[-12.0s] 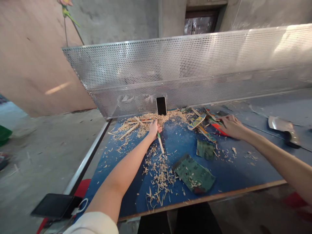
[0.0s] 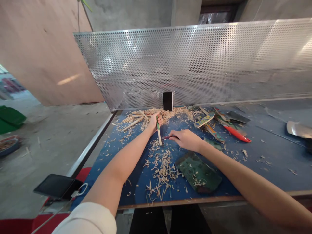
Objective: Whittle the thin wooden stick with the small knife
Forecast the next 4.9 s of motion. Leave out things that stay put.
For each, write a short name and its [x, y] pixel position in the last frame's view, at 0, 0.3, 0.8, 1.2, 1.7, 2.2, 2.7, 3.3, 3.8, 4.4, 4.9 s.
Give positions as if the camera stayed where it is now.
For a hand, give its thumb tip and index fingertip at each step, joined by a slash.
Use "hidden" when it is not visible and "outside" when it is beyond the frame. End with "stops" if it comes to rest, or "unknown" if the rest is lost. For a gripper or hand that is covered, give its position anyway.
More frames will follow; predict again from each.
right hand: [171, 138]/[170, 138] [168, 140]/[167, 141] [167, 143]/[170, 148] [170, 138]/[171, 142] [168, 139]/[169, 142] [169, 136]/[169, 137] [168, 132]/[167, 134] [168, 136]/[172, 140] [172, 135]/[173, 138] [168, 138]/[167, 138] [170, 137]/[170, 138]

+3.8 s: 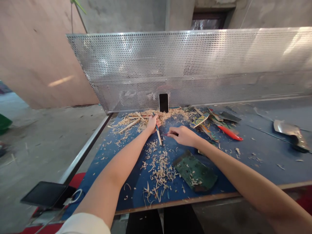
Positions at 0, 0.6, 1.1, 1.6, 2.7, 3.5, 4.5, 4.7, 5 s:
small slim maroon craft knife: [172, 133] [169, 138] [172, 137] [172, 136] [172, 150] [169, 142] [169, 136] stops
right hand: [168, 136]/[169, 139] [165, 140]/[164, 140] [167, 138]/[167, 139] [169, 137]/[164, 136] [169, 152]/[171, 152] [165, 146]/[167, 147] [165, 137]/[162, 137] [165, 138]/[163, 139] [166, 139]/[164, 141]

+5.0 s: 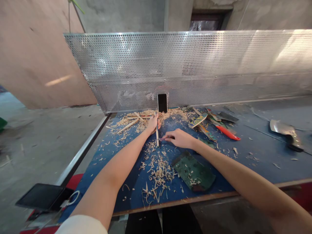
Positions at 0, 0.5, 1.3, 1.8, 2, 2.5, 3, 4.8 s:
thin wooden stick with green bark: [157, 131] [157, 130] [157, 131] [157, 130] [157, 131] [158, 131] [155, 130] [156, 122]
left hand: [159, 112]/[157, 117] [158, 111]/[157, 117] [158, 111]/[157, 116] [158, 111]/[157, 116] [158, 111]/[157, 116] [157, 110]/[157, 116] [153, 110]/[155, 115] [158, 102]/[158, 108]
right hand: [165, 139]/[163, 141] [164, 144]/[164, 147] [164, 134]/[164, 137] [165, 136]/[167, 140] [164, 134]/[164, 137] [167, 147]/[171, 148] [166, 139]/[164, 142] [164, 142]/[160, 144]

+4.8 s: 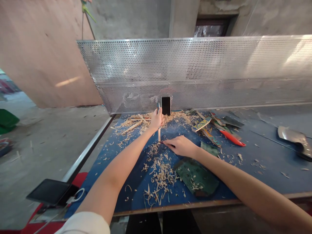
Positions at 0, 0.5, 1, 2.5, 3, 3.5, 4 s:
thin wooden stick with green bark: [159, 124] [155, 129] hidden [156, 129] stops
left hand: [162, 105]/[161, 110] [153, 108]/[153, 116] unknown

